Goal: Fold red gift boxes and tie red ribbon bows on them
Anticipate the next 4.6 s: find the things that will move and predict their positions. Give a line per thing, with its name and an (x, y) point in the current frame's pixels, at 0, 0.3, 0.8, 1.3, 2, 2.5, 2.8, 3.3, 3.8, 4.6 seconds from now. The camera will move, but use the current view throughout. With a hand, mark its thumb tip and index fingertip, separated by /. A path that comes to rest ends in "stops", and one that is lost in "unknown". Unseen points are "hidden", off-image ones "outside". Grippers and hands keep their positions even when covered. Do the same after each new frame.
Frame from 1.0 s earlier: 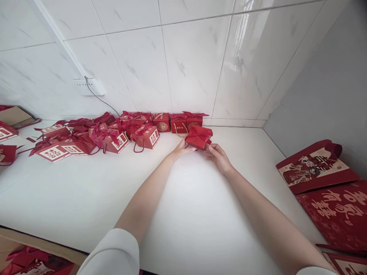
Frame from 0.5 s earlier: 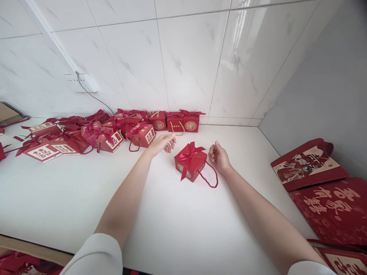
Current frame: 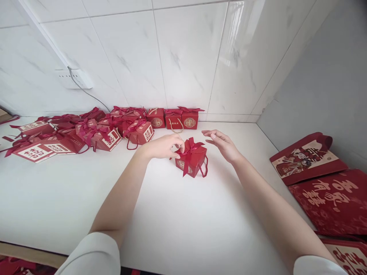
red gift box with ribbon: (191, 159) (191, 162) (188, 164) (189, 164) (187, 164) (185, 163) (184, 162) (185, 166) (184, 167) (185, 157)
left hand: (182, 158)/(183, 154) (177, 147)/(179, 150) (189, 156)/(187, 155) (186, 158)/(187, 157) (186, 159)/(186, 154) (176, 153)/(170, 157) (140, 161)/(139, 167) (170, 153)/(170, 161) (178, 161)/(175, 170) (177, 147)/(171, 155)
right hand: (211, 135)/(206, 137) (206, 154)/(207, 154) (197, 156)/(205, 162) (211, 160)/(222, 164) (241, 159)/(248, 162) (199, 165)/(203, 167) (207, 156)/(211, 161) (196, 148)/(203, 161) (189, 154)/(194, 164) (192, 145)/(197, 154)

